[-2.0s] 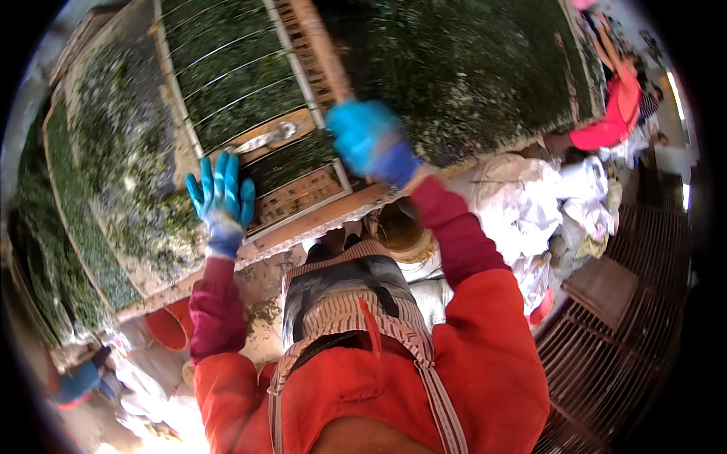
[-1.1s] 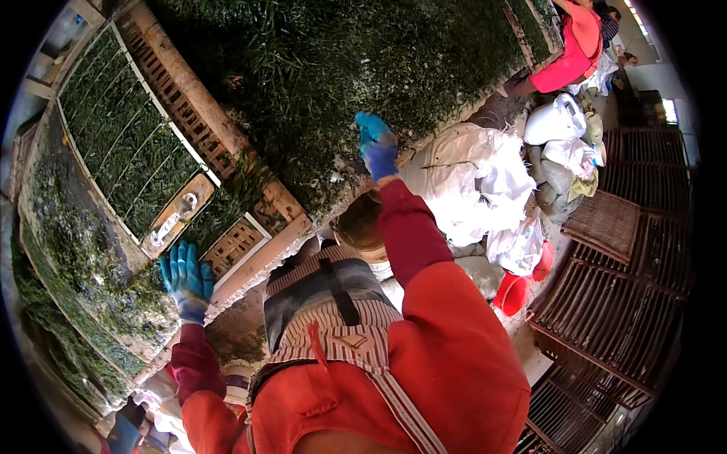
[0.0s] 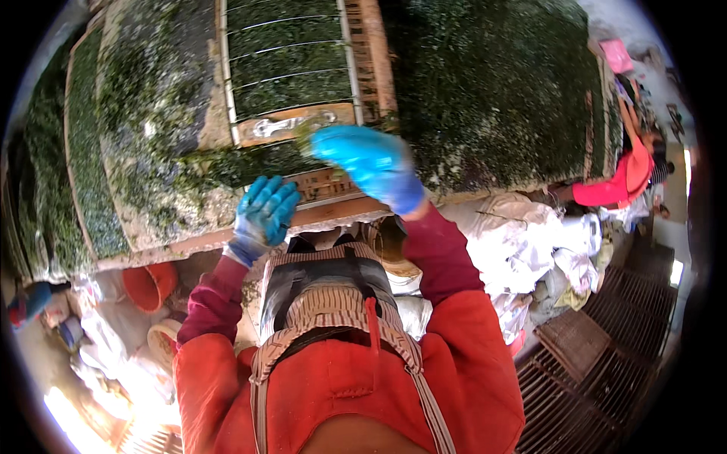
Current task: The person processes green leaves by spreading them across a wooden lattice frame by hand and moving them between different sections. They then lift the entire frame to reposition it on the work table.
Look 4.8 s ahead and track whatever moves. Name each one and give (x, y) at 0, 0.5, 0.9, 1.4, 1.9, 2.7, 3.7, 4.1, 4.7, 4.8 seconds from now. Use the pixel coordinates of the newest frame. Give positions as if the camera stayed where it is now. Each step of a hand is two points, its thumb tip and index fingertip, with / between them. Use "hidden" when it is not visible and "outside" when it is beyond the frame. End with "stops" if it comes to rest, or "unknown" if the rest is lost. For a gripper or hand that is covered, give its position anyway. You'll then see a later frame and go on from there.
left hand: (285, 208)/(295, 193) (277, 194)/(274, 169) (255, 186)/(256, 162) (216, 176)/(207, 156) (218, 127)/(209, 96) (277, 184)/(272, 159) (338, 182)/(336, 173) (305, 184)/(299, 157) (258, 187)/(243, 156) (269, 187)/(254, 155)
right hand: (347, 162)/(329, 143) (327, 174)/(315, 157) (313, 183)/(299, 163) (265, 190)/(259, 178) (279, 186)/(281, 178) (281, 194)/(273, 171) (312, 132)/(312, 119) (357, 167)/(348, 149) (291, 154)/(291, 106) (295, 152)/(293, 111)

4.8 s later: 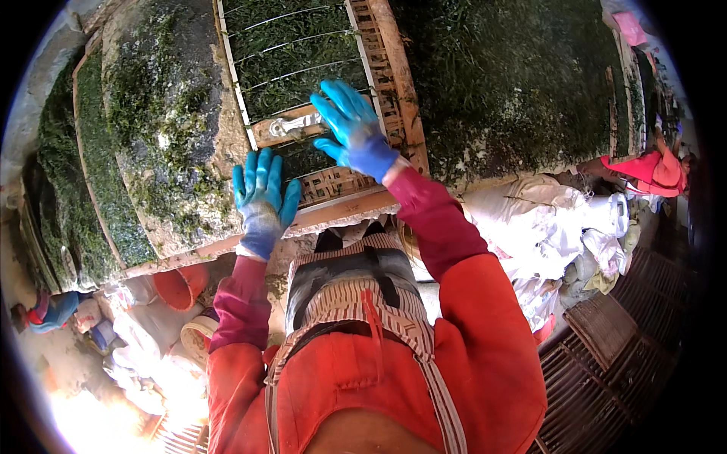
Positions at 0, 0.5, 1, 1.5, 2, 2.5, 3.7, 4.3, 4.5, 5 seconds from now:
wooden press block with metal handle: (304, 123) (304, 123) (304, 123) (307, 118) hidden hidden hidden (323, 154) stops
bunch of green strands: hidden hidden hidden hidden hidden hidden (466, 24) (554, 11) outside hidden
left hand: (294, 185)/(276, 153) (325, 183)/(319, 150) (274, 164)/(263, 135) (293, 127)/(285, 128) (330, 159)/(326, 132) (429, 112)/(464, 79) (441, 17)/(433, 4) (520, 20)/outside (486, 44)/(483, 37) (411, 106)/(409, 106)
right hand: (318, 148)/(312, 107) (361, 173)/(346, 148) (381, 160)/(371, 141) (436, 125)/(438, 110) (320, 118)/(325, 93) (448, 198)/(453, 184) (500, 55)/(493, 52) outside unknown

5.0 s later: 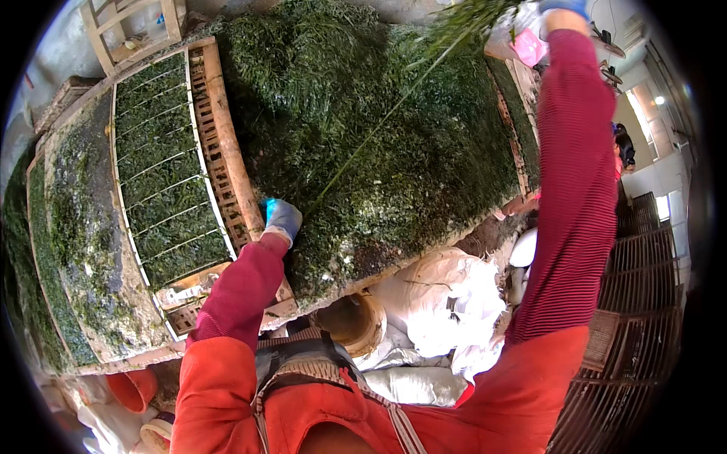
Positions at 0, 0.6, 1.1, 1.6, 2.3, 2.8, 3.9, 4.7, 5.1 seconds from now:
bunch of green strands: (471, 20) (356, 178) (182, 313) (218, 302) (217, 300) (219, 301) (204, 312) (192, 314) (223, 304)
left hand: (285, 220)/(284, 220) (286, 249)/(343, 226) (128, 313)/(139, 310) (199, 302)/(170, 276) (223, 332)/(213, 307) (223, 336)/(211, 308) (206, 355)/(198, 339) (185, 341)/(179, 324) (183, 317)/(184, 301)
right hand: outside (355, 221)/(335, 204) (221, 309)/(225, 287) (252, 295)/(254, 277) (330, 256)/(339, 242) (351, 259)/(347, 245) (252, 305)/(230, 297) (216, 329)/(204, 316) (198, 341)/(194, 334)

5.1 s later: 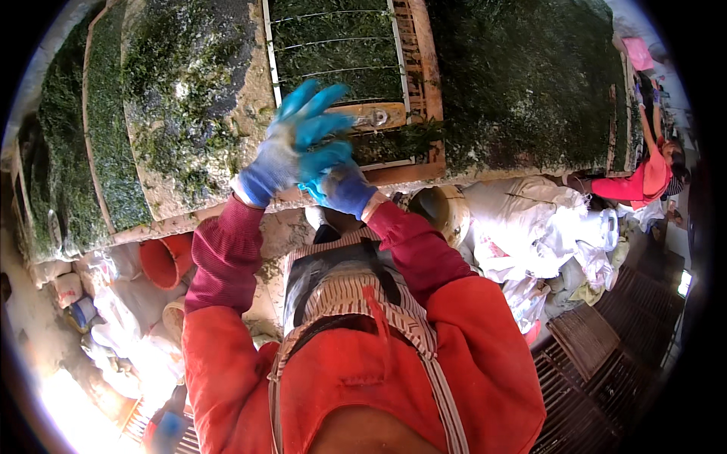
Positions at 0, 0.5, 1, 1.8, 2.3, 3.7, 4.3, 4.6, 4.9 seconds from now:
wooden press block with metal handle: (357, 117) (357, 117) (357, 117) (357, 117) (357, 117) (357, 117) (336, 120) (337, 138) (336, 140)
bunch of green strands: (378, 146) (376, 147) (363, 150) (362, 149) (349, 151) (377, 146) (351, 147) stops
left hand: (338, 145)/(350, 126) (334, 178)/(331, 147) (363, 183)/(358, 156) (357, 171)/(356, 165) (335, 185)/(329, 156) (297, 162)/(290, 136) (319, 123)/(321, 120) (357, 149)/(362, 128) (338, 120)/(330, 96)
right hand: (309, 191)/(307, 182) (325, 195)/(311, 176) (396, 169)/(394, 152) (433, 123)/(418, 99) (380, 169)/(370, 152) (331, 167)/(324, 152) (456, 136)/(459, 123) (354, 126)/(353, 100) (346, 129)/(345, 100)

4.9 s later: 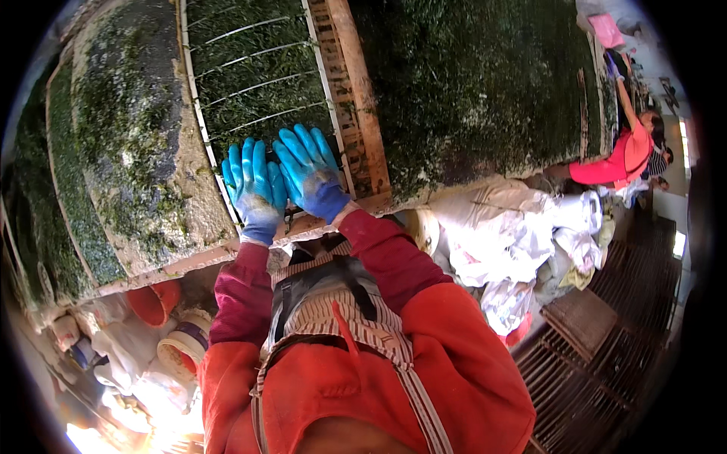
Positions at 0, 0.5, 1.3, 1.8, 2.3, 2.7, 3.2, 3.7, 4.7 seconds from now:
wooden press block with metal handle: (283, 181) (287, 185) (170, 243) (64, 228) stops
ladder-like metal mold frame: (259, 73) (259, 73) (259, 73) (259, 73) (259, 73) (238, 18) outside (187, 5) (139, 94)
left hand: (273, 165)/(261, 142) (270, 192)/(271, 183) (149, 266)/(152, 240) (41, 167)/(48, 152) outside outside unknown
right hand: (284, 171)/(278, 143) (361, 197)/(364, 164) (307, 224)/(284, 214) (409, 179)/(411, 168) (374, 224)/(383, 219) (357, 200)/(365, 191) (368, 216)/(379, 204) (349, 121)/(336, 116) (283, 130)/(284, 94)

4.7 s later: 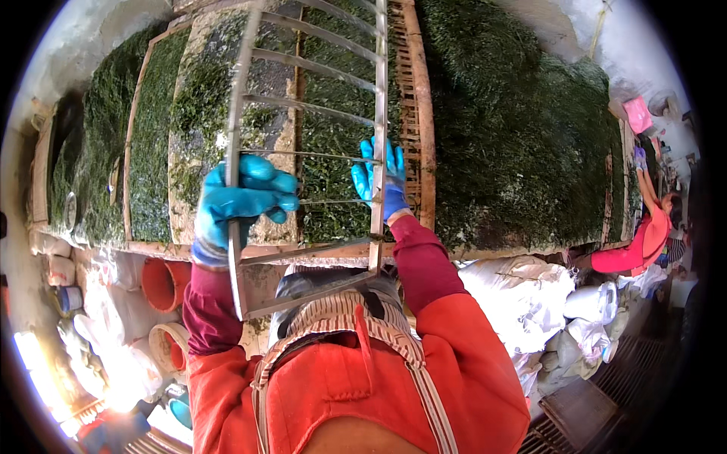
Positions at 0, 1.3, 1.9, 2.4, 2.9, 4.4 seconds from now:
ladder-like metal mold frame: (314, 89) (104, 173) (105, 183) stops
large worn rectangular board: (229, 117) (229, 117) (241, 125) (263, 116) (364, 102) (390, 113)
left hand: (261, 202)/(266, 172) (110, 191)/(110, 186) (162, 206)/(173, 209) (181, 183)/(183, 199) (305, 123)/(290, 116) (262, 181)/(285, 181)
right hand: (356, 171)/(365, 141) (386, 198)/(399, 195) (328, 251)/(318, 241) (341, 195)/(344, 187) (440, 170)/(445, 169) (441, 208)/(435, 219)

